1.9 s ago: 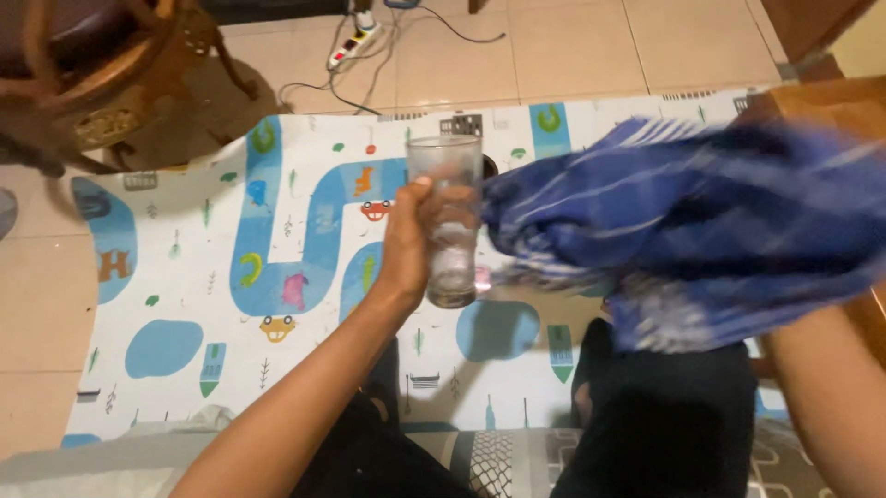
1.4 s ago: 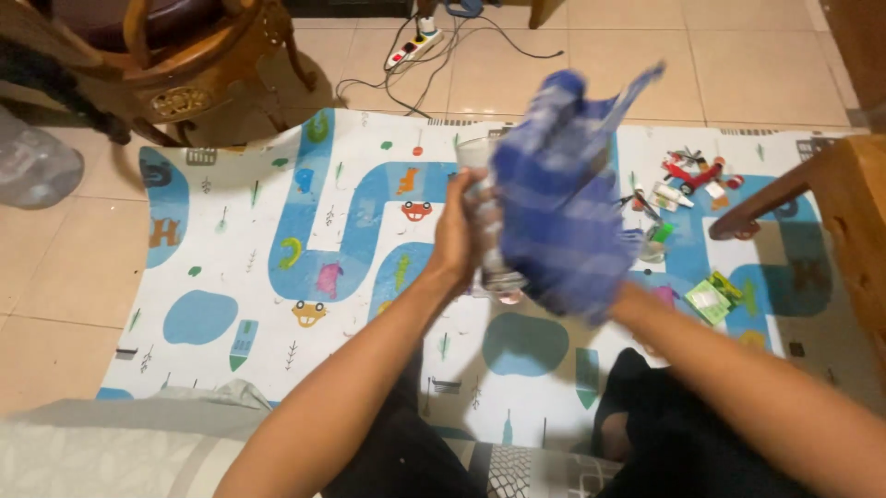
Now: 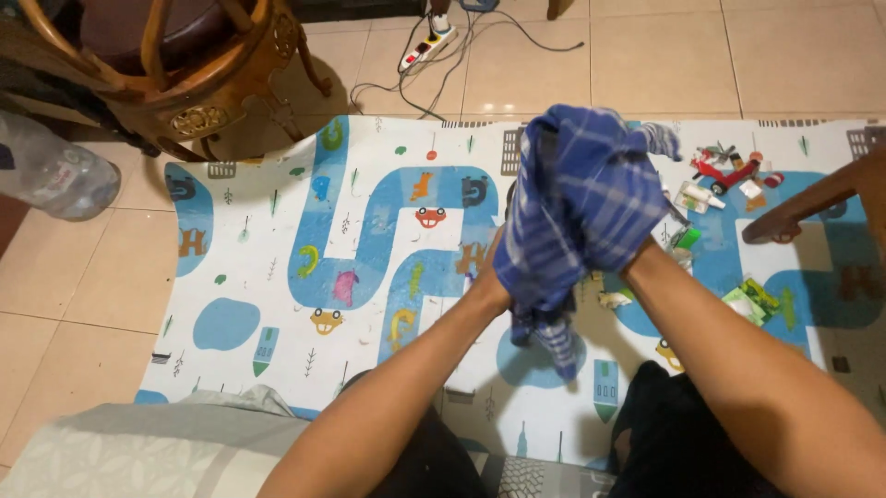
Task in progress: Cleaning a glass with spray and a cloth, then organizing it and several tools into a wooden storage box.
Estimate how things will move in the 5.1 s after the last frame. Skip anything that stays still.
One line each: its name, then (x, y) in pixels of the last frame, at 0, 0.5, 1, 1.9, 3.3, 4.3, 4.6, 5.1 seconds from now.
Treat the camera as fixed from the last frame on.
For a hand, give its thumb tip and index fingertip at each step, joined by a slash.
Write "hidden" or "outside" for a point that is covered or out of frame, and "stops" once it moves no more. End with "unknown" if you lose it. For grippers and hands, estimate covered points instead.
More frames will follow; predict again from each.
tall clear drinking glass: hidden hidden hidden hidden (551, 228) (519, 182) (500, 194) (467, 233)
blue plaid cloth: (574, 208) (540, 211) (545, 215) (552, 228) (587, 205) (626, 174) (662, 177) (651, 250)
left hand: (564, 255)/(555, 210) (513, 221)/(512, 208) (528, 223)/(528, 224) (525, 218)/(561, 233) (526, 228)/(541, 230) (451, 193)/(484, 197) (427, 185)/(453, 188) (410, 181)/(441, 188)
right hand: (544, 195)/(541, 167) (515, 239)/(515, 223) (533, 218)/(530, 198) (582, 191)/(573, 182) (600, 144)/(525, 154) (624, 175)/(630, 153) (606, 200)/(610, 175) (572, 248)/(570, 226)

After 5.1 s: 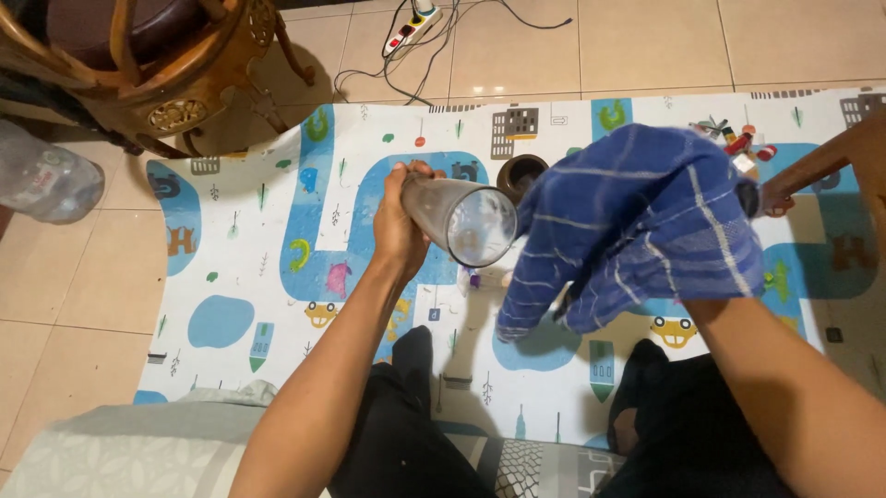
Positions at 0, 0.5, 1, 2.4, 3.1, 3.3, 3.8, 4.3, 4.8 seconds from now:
tall clear drinking glass: (454, 216) (465, 191) (463, 209) (440, 203) (409, 194) (421, 195) (428, 190) (433, 194) (439, 199)
blue plaid cloth: (637, 224) (574, 219) (575, 225) (517, 244) (560, 208) (556, 207) (527, 203) (515, 232) (510, 233)
left hand: (395, 164)/(426, 170) (411, 176)/(443, 177) (421, 176)/(449, 190) (379, 172)/(423, 168) (336, 168)/(395, 162) (349, 170)/(402, 153) (373, 176)/(423, 176) (379, 166)/(423, 163) (379, 167)/(426, 166)
right hand: (558, 226)/(555, 203) (544, 256)/(537, 230) (545, 254)/(547, 214) (487, 279)/(485, 268) (546, 240)/(548, 240) (534, 223)/(527, 201) (515, 225)/(523, 189) (481, 270)/(477, 252) (504, 264)/(491, 243)

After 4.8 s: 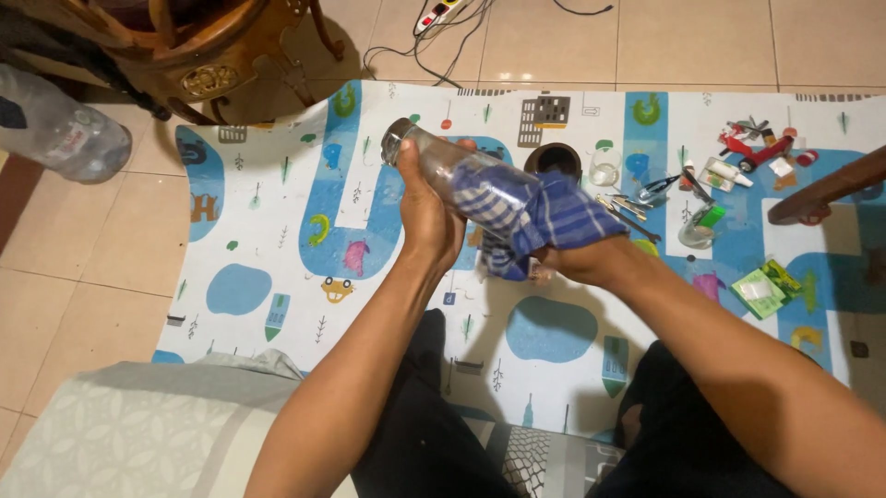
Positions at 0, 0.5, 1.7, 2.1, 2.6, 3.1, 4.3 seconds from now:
tall clear drinking glass: (461, 177) (440, 173) (463, 170) (433, 168) (423, 162) (442, 169) (446, 190)
blue plaid cloth: (533, 214) (530, 188) (468, 168) (486, 178) (465, 172) (442, 166) (451, 187)
left hand: (400, 142)/(448, 142) (379, 160)/(440, 145) (394, 136)/(450, 128) (370, 150)/(437, 126) (355, 146)/(408, 129) (380, 139)/(430, 135) (400, 139)/(425, 158)
right hand: (525, 247)/(512, 225) (505, 231)/(505, 227) (501, 250)/(468, 198) (493, 227)/(524, 139) (492, 232)/(485, 164) (486, 242)/(439, 174) (495, 254)/(444, 206)

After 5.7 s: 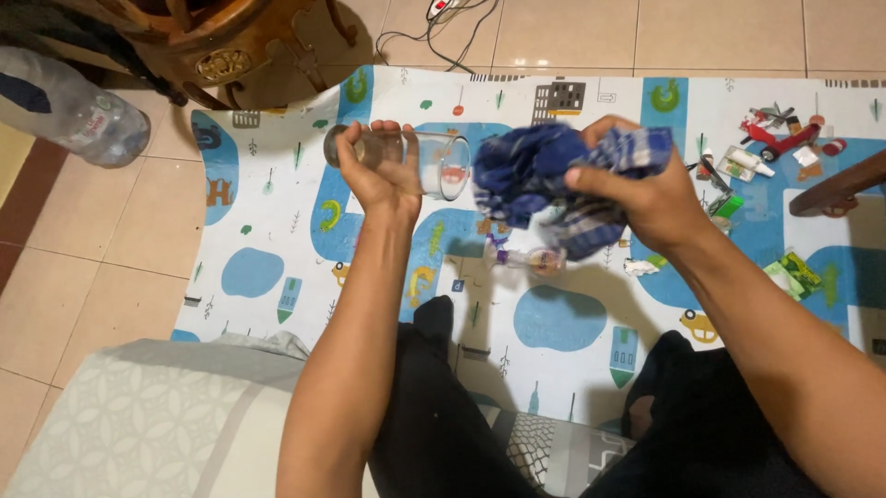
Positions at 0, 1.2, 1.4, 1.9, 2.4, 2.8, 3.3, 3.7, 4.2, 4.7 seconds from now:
tall clear drinking glass: (399, 158) (437, 167) (442, 154) (431, 157) (448, 152) (422, 149) (424, 157) (427, 153) (427, 151) (417, 162)
blue plaid cloth: (561, 180) (481, 229) (489, 209) (488, 234) (503, 194) (592, 139) (552, 172) (542, 189) (476, 183) (480, 188)
left hand: (352, 126)/(368, 134) (417, 131)/(419, 111) (418, 103)/(422, 94) (442, 129)/(431, 98) (446, 112)/(456, 117) (368, 119)/(425, 116) (375, 124)/(427, 120) (387, 122)/(415, 129) (390, 127)/(429, 136) (388, 136)/(409, 144)
right hand: (566, 186)/(576, 167) (487, 277)/(463, 197) (492, 261)/(475, 181) (505, 274)/(474, 199) (518, 253)/(485, 178) (607, 138)/(613, 109) (565, 158)/(567, 141) (565, 155)/(557, 142) (495, 214)/(505, 179) (477, 234)/(490, 180)

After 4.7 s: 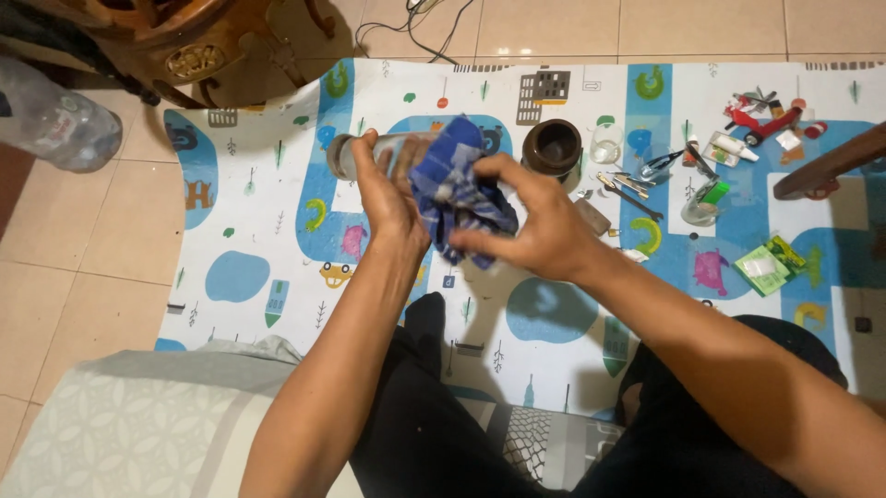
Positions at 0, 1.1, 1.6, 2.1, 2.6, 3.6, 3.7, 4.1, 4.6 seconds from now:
tall clear drinking glass: (397, 160) (391, 154) (405, 157) (444, 167) (464, 172) (457, 182) (457, 179) (437, 170) (455, 167)
blue plaid cloth: (460, 187) (527, 212) (445, 186) (484, 244) (496, 231) (501, 240) (500, 233) (486, 208) (479, 231)
left hand: (365, 136)/(389, 142) (367, 119)/(382, 123) (363, 124)/(396, 124) (410, 123)/(452, 134) (428, 142)/(480, 151) (425, 145)/(474, 159) (420, 141)/(471, 157) (401, 137)/(456, 143) (434, 138)/(459, 139)
right hand: (459, 234)/(470, 179) (562, 141)/(548, 168) (455, 229)/(441, 184) (498, 239)/(463, 172) (497, 204)/(488, 183) (479, 177)/(514, 161) (486, 165)/(490, 196) (491, 209)/(491, 165) (486, 245)/(445, 164)

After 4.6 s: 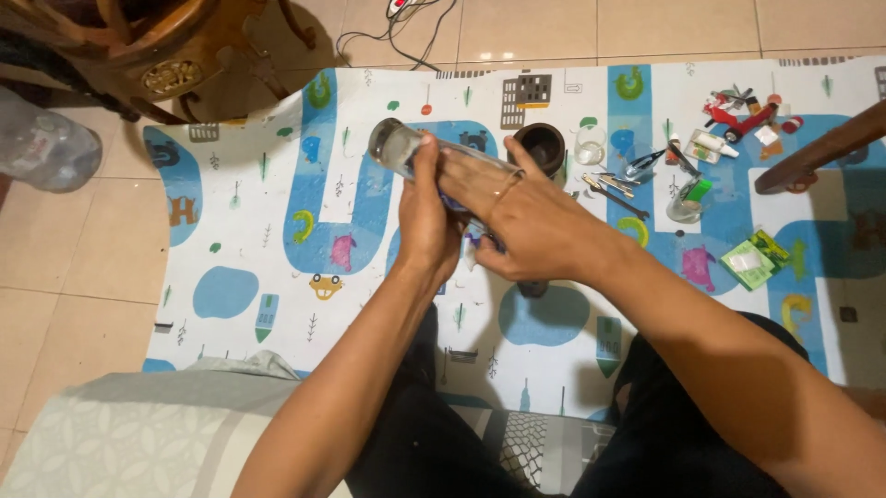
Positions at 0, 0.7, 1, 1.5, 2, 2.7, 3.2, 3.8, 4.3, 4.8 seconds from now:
tall clear drinking glass: (444, 170) (432, 169) (425, 169) (446, 167) (457, 181) (436, 172) (421, 186) (415, 164) (378, 206) (375, 220)
blue plaid cloth: (471, 232) (472, 186) (497, 204) (473, 213) (484, 247) (463, 217) (431, 204) (470, 241) (518, 200) (416, 253)
left hand: (423, 141)/(448, 142) (382, 151)/(432, 134) (387, 143)/(438, 140) (414, 144)/(454, 151) (423, 151)/(456, 152) (418, 146)/(462, 144) (379, 155)/(425, 155) (395, 161)/(432, 143) (350, 160)/(387, 179) (355, 180)/(366, 188)
right hand: (478, 246)/(435, 167) (478, 213)/(499, 147) (491, 187)/(504, 144) (477, 194)/(461, 163) (495, 245)/(449, 179) (478, 247)/(440, 182) (459, 238)/(428, 174) (455, 262)/(431, 184) (437, 243)/(392, 226) (459, 264)/(383, 225)

